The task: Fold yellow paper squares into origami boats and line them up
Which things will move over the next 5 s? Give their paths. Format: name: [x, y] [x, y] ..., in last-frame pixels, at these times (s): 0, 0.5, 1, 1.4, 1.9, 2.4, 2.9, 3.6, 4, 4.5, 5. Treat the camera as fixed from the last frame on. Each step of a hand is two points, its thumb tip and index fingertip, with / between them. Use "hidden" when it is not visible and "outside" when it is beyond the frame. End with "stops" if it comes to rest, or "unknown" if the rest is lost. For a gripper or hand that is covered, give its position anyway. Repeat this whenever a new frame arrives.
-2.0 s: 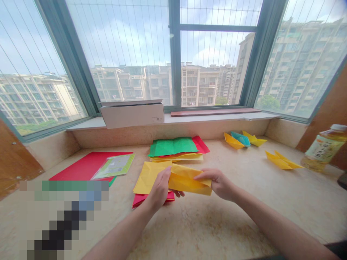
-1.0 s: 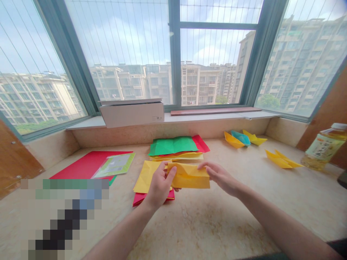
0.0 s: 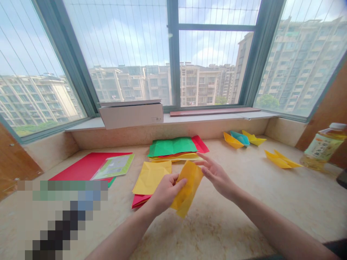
folded yellow paper: [188, 188] [193, 189] [195, 181] [195, 184] [189, 193] [181, 179] [188, 179] [187, 176] [190, 176] [188, 168] [190, 170]
left hand: [190, 181]/[190, 186] [195, 183]/[195, 184] [196, 192]/[195, 194] [197, 192]/[196, 193] [195, 190]/[192, 193] [186, 175]/[186, 176] [189, 178]/[189, 185] [182, 170]/[185, 178] [178, 168]/[179, 172] [179, 170]/[178, 171] [187, 174]/[184, 158]
right hand: [199, 170]/[194, 157] [192, 176]/[189, 178] [200, 164]/[196, 167] [198, 167]/[196, 170] [197, 169]/[195, 171] [196, 171]/[191, 169] [190, 179]/[186, 175] [192, 180]/[190, 167] [196, 177]/[193, 167] [198, 166]/[198, 158] [198, 162]/[194, 157]

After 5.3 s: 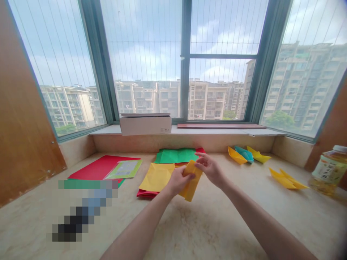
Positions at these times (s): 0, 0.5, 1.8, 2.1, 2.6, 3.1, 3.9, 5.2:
folded yellow paper: [191, 181] [201, 189] [204, 195] [202, 194] [202, 194] [202, 191] [204, 176] [206, 174]
left hand: [197, 174]/[196, 174] [199, 178]/[201, 185] [199, 180]/[196, 193] [200, 179]/[196, 189] [199, 179]/[198, 188] [205, 187]/[204, 191] [205, 184]/[205, 186] [203, 183]/[207, 185]
right hand: [196, 164]/[194, 156] [196, 173]/[197, 176] [197, 173]/[197, 178] [198, 172]/[198, 178] [198, 171]/[198, 176] [202, 168]/[202, 175] [210, 161]/[209, 162] [205, 165]/[204, 165]

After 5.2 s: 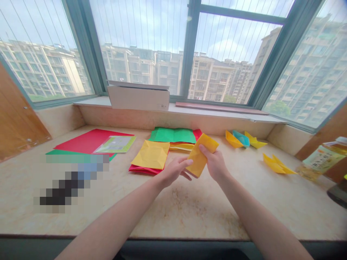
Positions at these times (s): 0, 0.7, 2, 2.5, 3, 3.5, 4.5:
folded yellow paper: [201, 155] [193, 168] [193, 156] [190, 154] [186, 149] [188, 145] [188, 141]
left hand: [196, 163]/[200, 166] [196, 165]/[196, 168] [194, 159]/[192, 159] [190, 155]/[187, 151] [187, 157]/[187, 145] [190, 155]/[186, 141] [189, 152]/[192, 152]
right hand: [201, 146]/[199, 146] [191, 156]/[189, 155] [195, 151]/[190, 150] [192, 156]/[187, 153] [189, 162]/[186, 158] [192, 159]/[189, 155] [198, 152]/[193, 149]

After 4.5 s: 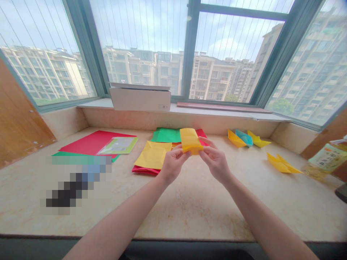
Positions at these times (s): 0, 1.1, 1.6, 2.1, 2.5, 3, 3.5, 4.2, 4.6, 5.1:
folded yellow paper: [191, 142] [189, 141] [186, 145] [192, 151] [198, 159] [195, 161] [191, 158] [192, 153] [193, 155] [195, 160]
left hand: [192, 152]/[195, 152] [191, 152]/[178, 138] [193, 153]/[192, 150] [196, 158]/[195, 157] [200, 165]/[199, 165] [199, 162]/[199, 163] [196, 158]/[196, 158] [195, 152]/[192, 151] [194, 153]/[190, 152] [196, 157]/[193, 157]
right hand: [201, 152]/[196, 149] [199, 150]/[202, 144] [197, 151]/[197, 145] [199, 150]/[195, 148] [198, 154]/[195, 154] [198, 158]/[191, 153] [198, 159]/[189, 152] [196, 152]/[194, 141] [197, 150]/[192, 143] [197, 151]/[193, 150]

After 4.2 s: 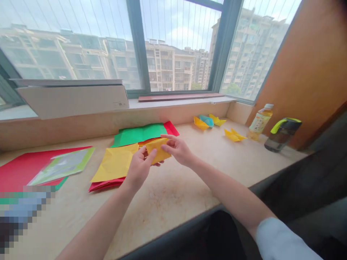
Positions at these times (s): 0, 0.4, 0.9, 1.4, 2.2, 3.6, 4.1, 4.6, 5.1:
folded yellow paper: [158, 150] [160, 152] [162, 157] [161, 155] [160, 158] [152, 145] [152, 148] [155, 149] [158, 152]
right hand: [162, 148]/[159, 137] [163, 147]/[157, 140] [162, 148]/[159, 148] [164, 145]/[159, 143] [161, 150]/[158, 152] [158, 154]/[157, 152] [157, 155]/[156, 155] [161, 149]/[160, 155] [161, 149]/[162, 154]

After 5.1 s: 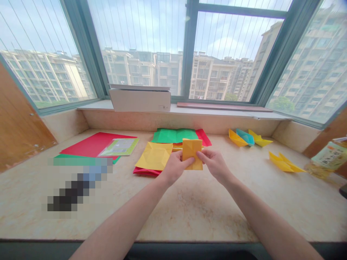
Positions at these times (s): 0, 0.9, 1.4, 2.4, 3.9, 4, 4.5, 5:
folded yellow paper: [192, 155] [191, 150] [196, 148] [193, 157] [194, 157] [194, 157] [193, 155] [194, 154]
left hand: [197, 159]/[196, 155] [193, 155]/[192, 152] [182, 148]/[181, 139] [195, 155]/[196, 155] [193, 152]/[195, 154] [192, 151]/[194, 152] [191, 151]/[192, 150] [196, 155]/[195, 151]
right hand: [197, 153]/[196, 158] [197, 154]/[193, 153] [202, 149]/[204, 145] [199, 153]/[195, 149] [200, 151]/[197, 144] [202, 150]/[198, 142] [196, 156]/[194, 149] [198, 153]/[196, 149]

